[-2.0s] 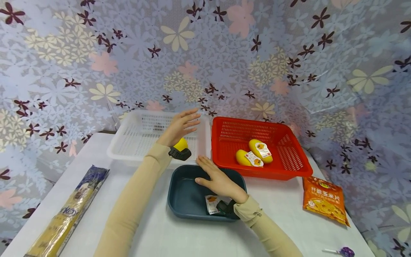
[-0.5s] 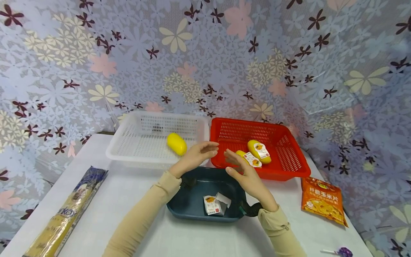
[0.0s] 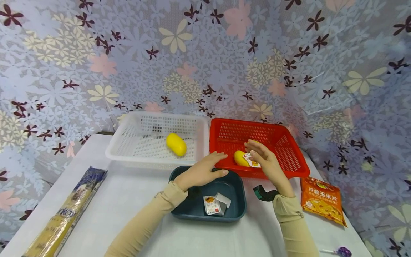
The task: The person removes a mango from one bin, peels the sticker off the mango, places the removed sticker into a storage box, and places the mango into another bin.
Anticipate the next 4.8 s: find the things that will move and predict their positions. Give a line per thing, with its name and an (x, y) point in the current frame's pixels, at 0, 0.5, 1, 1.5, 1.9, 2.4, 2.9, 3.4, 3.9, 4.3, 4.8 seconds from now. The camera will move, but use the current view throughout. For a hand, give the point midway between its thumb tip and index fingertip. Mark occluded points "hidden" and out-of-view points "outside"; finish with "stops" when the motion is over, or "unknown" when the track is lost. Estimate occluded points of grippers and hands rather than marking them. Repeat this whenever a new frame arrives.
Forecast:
yellow mango: (244, 159) (244, 159) (244, 159) (244, 159) (244, 159) (244, 159) (244, 159) (239, 156) (238, 147) (236, 145) (235, 142)
white fruit sticker: (251, 161) (251, 161) (251, 161) (251, 161) (251, 161) (251, 161) (251, 161) (243, 158) (243, 151) (242, 148) (240, 147)
left hand: (233, 164) (236, 169) (235, 171) (236, 174) stops
right hand: (253, 146) (256, 137) (257, 139) (256, 143) (255, 143) (253, 145) (246, 153) (241, 153) (241, 141) (240, 136) (240, 133)

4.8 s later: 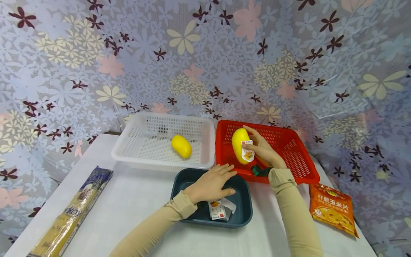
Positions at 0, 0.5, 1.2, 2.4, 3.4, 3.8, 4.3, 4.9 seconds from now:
yellow mango: (242, 146) (242, 152) (239, 172) (215, 217) (202, 251) (198, 254) (200, 252) (202, 249)
white fruit sticker: (247, 151) (249, 158) (246, 180) (225, 225) (209, 255) outside outside (208, 249)
right hand: (247, 136) (248, 142) (247, 163) (217, 211) (202, 242) (206, 243) (214, 247) (224, 243)

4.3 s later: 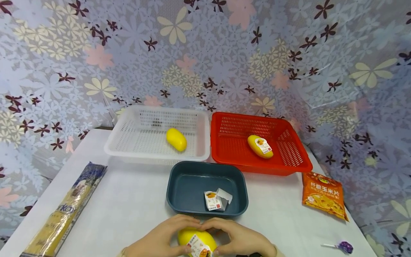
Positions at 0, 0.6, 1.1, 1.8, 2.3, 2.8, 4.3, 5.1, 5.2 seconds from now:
white fruit sticker: (200, 248) (205, 240) (206, 239) (207, 245) (207, 247) (212, 244) (230, 189) (235, 185) (235, 185)
left hand: (204, 235) (201, 235) (203, 237) (204, 239) (204, 241) (201, 240) (208, 241) (218, 192) (219, 189)
right hand: (211, 237) (221, 233) (220, 236) (208, 231) (210, 236) (227, 228) (245, 191) (249, 190) (249, 189)

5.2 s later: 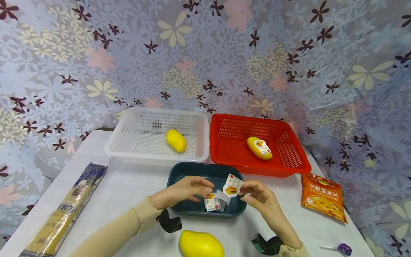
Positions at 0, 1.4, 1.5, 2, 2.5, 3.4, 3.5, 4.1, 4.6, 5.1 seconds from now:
white fruit sticker: (232, 186) (236, 184) (236, 183) (221, 185) (210, 196) (211, 193) (211, 193) (212, 192) (210, 191) (209, 188)
backing paper strip with a sticker: (216, 201) (221, 200) (218, 197) (203, 178) (202, 180) (204, 175) (204, 176) stops
left hand: (217, 189) (224, 182) (219, 178) (204, 168) (204, 168) (207, 169) stops
right hand: (247, 190) (250, 188) (250, 186) (234, 180) (217, 185) (217, 182) (217, 182) (218, 182) (218, 181) (220, 172)

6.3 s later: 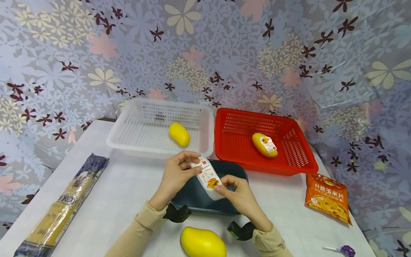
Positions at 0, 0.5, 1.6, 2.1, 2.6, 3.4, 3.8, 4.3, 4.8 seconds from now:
yellow mango: (204, 243) (204, 243) (204, 243) (208, 244) (210, 246) (208, 238) (204, 230) (192, 210) (174, 183)
white fruit sticker: (209, 178) (218, 178) (223, 187) (221, 187) (220, 187) (220, 188) (221, 188) (221, 188) hidden
backing paper strip with a sticker: (207, 176) (215, 179) (223, 195) (222, 194) (222, 195) stops
left hand: (206, 162) (208, 165) (222, 235) (223, 244) (221, 249) (217, 238) (214, 228) (201, 207) (184, 178)
right hand: (221, 187) (228, 184) (231, 180) (230, 181) (228, 182) (226, 181) (218, 175) (206, 161) (198, 161)

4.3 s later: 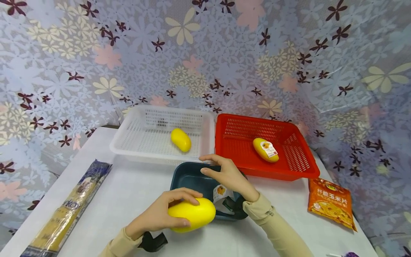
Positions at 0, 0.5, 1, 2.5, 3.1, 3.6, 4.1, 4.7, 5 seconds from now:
yellow mango: (191, 214) (174, 187) (170, 149) (183, 128) (168, 133) (178, 140) (176, 142) stops
yellow mango: (181, 140) (181, 140) (181, 140) (181, 140) (181, 140) (193, 147) stops
left hand: (201, 211) (184, 182) (178, 140) (188, 117) (173, 124) (180, 130) (178, 124) (180, 119) (183, 116)
right hand: (206, 165) (198, 165) stops

